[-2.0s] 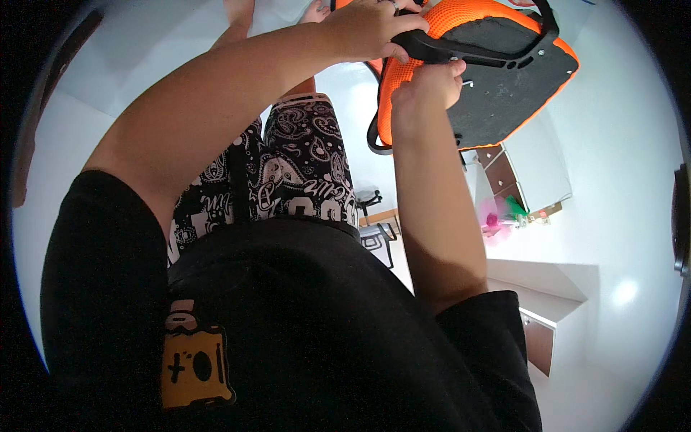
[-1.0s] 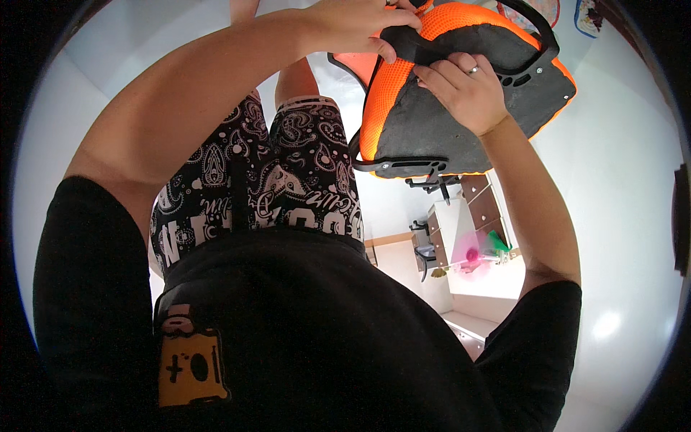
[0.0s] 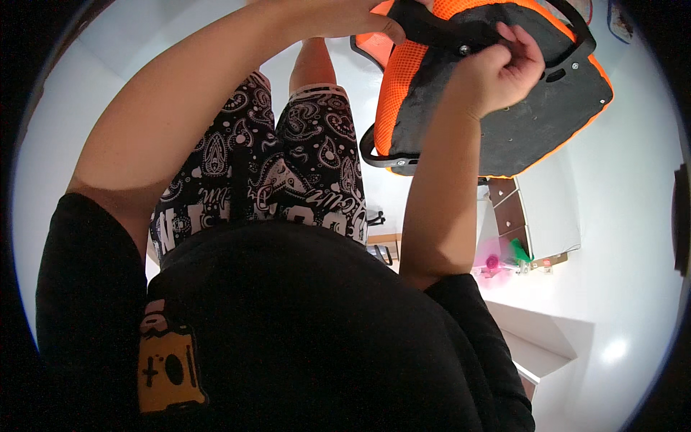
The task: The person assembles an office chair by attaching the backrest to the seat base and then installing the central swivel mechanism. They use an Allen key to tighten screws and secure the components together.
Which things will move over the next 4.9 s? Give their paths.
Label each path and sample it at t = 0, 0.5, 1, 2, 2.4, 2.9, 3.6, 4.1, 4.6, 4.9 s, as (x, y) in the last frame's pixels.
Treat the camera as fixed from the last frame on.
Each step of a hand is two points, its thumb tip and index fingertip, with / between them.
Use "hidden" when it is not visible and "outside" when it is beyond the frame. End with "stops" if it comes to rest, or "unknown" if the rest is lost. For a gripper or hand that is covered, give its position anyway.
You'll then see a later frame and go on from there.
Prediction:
silver Allen key: (475, 50) (481, 49) (473, 55) (458, 67) (465, 63) (474, 59) (470, 63) (468, 66) (452, 60) (443, 57)
left hand: (397, 33)/(426, 3) (398, 24)/outside (405, 28)/outside (409, 44)/(433, 10) (412, 46)/(433, 10) (393, 41)/(423, 6) (419, 41)/(436, 12) (406, 48)/(449, 19) (436, 41)/outside (427, 38)/outside
right hand: (505, 47)/(514, 33) (469, 49)/(482, 40) (468, 38)/(454, 59) (445, 77)/(464, 30) (474, 25)/(484, 14) (463, 66)/(477, 52) (481, 58)/(450, 38) (458, 65)/(490, 42) (497, 29)/(507, 14) (507, 96)/(505, 70)

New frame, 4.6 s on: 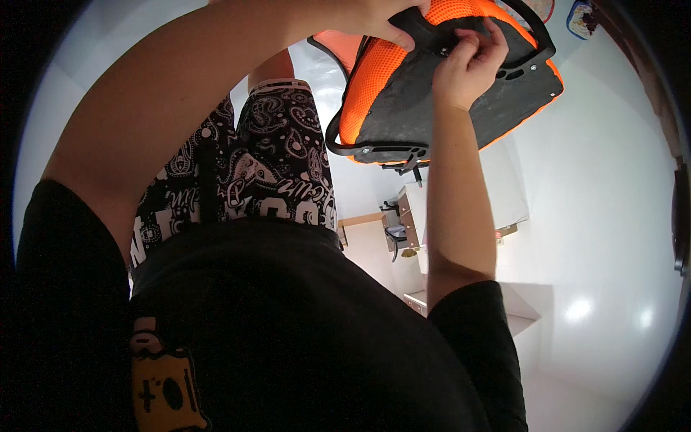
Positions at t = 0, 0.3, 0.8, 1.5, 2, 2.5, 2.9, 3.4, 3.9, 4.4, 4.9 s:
silver Allen key: (434, 85) (434, 85) (429, 83) (445, 46) (432, 71) (423, 68) (435, 58) (454, 44) (442, 47) (441, 54) (430, 71)
left hand: (409, 43)/(414, 5) (400, 39)/outside (378, 32)/(374, 13) (397, 41)/outside (415, 63)/(423, 13) (422, 71)/(431, 39) (436, 32)/(438, 16) (446, 24)/(464, 7) (430, 40)/(438, 6) (400, 39)/(424, 18) (393, 81)/(435, 36)
right hand: (464, 34)/(475, 22) (465, 91)/(466, 69) (443, 77)/(447, 84) (441, 57)/(450, 58) (449, 52)/(452, 59) (442, 71)/(446, 66) (431, 36)/(446, 46) (441, 64)/(436, 44) (447, 49)/(451, 38) (438, 50)/(441, 62) (433, 77)/(440, 65)

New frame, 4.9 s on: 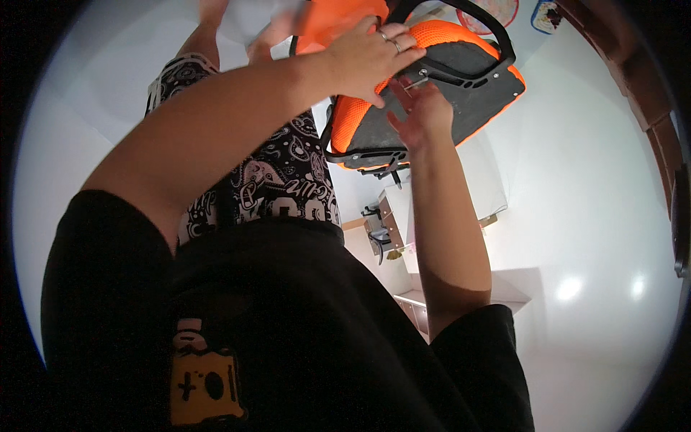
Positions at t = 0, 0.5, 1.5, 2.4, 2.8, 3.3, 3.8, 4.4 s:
silver Allen key: (416, 82) (404, 75) (428, 35) (428, 38) (428, 42) (422, 52) (423, 56) hidden
left hand: (379, 90)/(414, 50) (402, 72)/(423, 36) (445, 25)/(459, 18) (421, 35)/(426, 8) (397, 47)/(426, 15) (413, 67)/(415, 19) (425, 52)/(422, 21) (428, 16)/(442, 5)
right hand: (414, 85)/(418, 74) (410, 77)/(417, 66) (412, 67)/(428, 46) (431, 39)/(439, 29) (426, 43)/(433, 48) (431, 69)/(437, 30) (432, 62)/(433, 40) (426, 22)/(435, 38)

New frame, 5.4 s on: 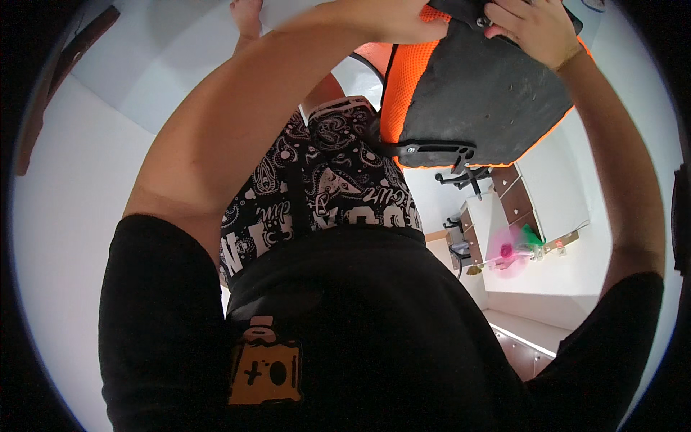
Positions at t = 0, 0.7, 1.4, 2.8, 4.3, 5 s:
silver Allen key: (486, 23) (497, 49) hidden (459, 21) (451, 2) hidden
left hand: (444, 19)/outside (460, 38)/(475, 16) (470, 56)/(477, 37) outside (445, 5)/outside outside
right hand: (499, 35)/(505, 19) (492, 52)/(505, 52) (492, 55)/(474, 48) (421, 56)/(459, 48) (418, 54)/(452, 46) (459, 98)/(466, 96)

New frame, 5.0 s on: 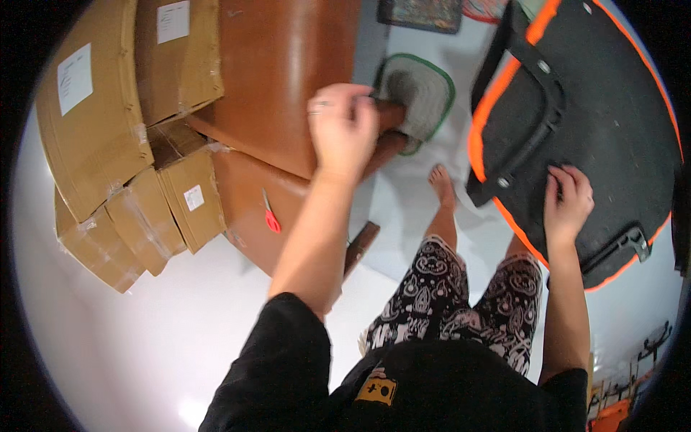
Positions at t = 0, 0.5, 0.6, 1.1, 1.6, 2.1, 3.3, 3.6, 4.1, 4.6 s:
silver Allen key: hidden hidden hidden (535, 203) (521, 164) (532, 163) (557, 177) (562, 181) (547, 186) (531, 191)
left hand: (365, 97)/(366, 89) (261, 4)/(254, 3) (271, 11)/(265, 9) (529, 198)/(538, 190) (500, 165)/(494, 143) (510, 169)/(496, 157) (529, 190)/(536, 167) (530, 196)/(536, 173) (498, 210)/(503, 188) (491, 216)/(498, 195)
right hand: (555, 178)/(556, 169) (591, 190)/(593, 171) (608, 181)/(610, 167) (545, 198)/(536, 184) (530, 173)/(526, 162) (544, 165)/(535, 158) (567, 168)/(553, 165) (546, 184)/(553, 195) (515, 209)/(525, 194) (518, 172)/(540, 180)

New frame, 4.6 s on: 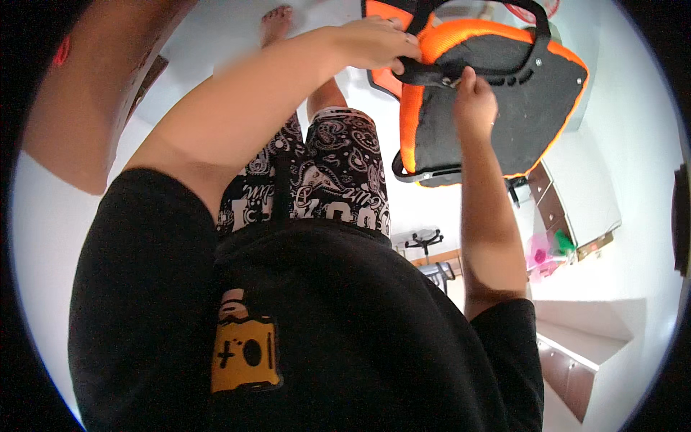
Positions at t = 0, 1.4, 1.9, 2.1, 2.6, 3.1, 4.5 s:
silver Allen key: (455, 82) hidden hidden hidden (446, 98) (439, 95) hidden
left hand: (394, 69)/(412, 58) (438, 82)/(453, 69) (439, 94)/(460, 70) (429, 86)/(450, 77) (414, 78)/(435, 66) (406, 71)/(423, 59) (428, 75)/(443, 64)
right hand: (464, 65)/(463, 81) (483, 91)/(468, 99) (469, 101)/(459, 93) (462, 102)/(456, 97) (451, 88)/(441, 103) (452, 85)/(436, 97) (474, 74)/(484, 78)

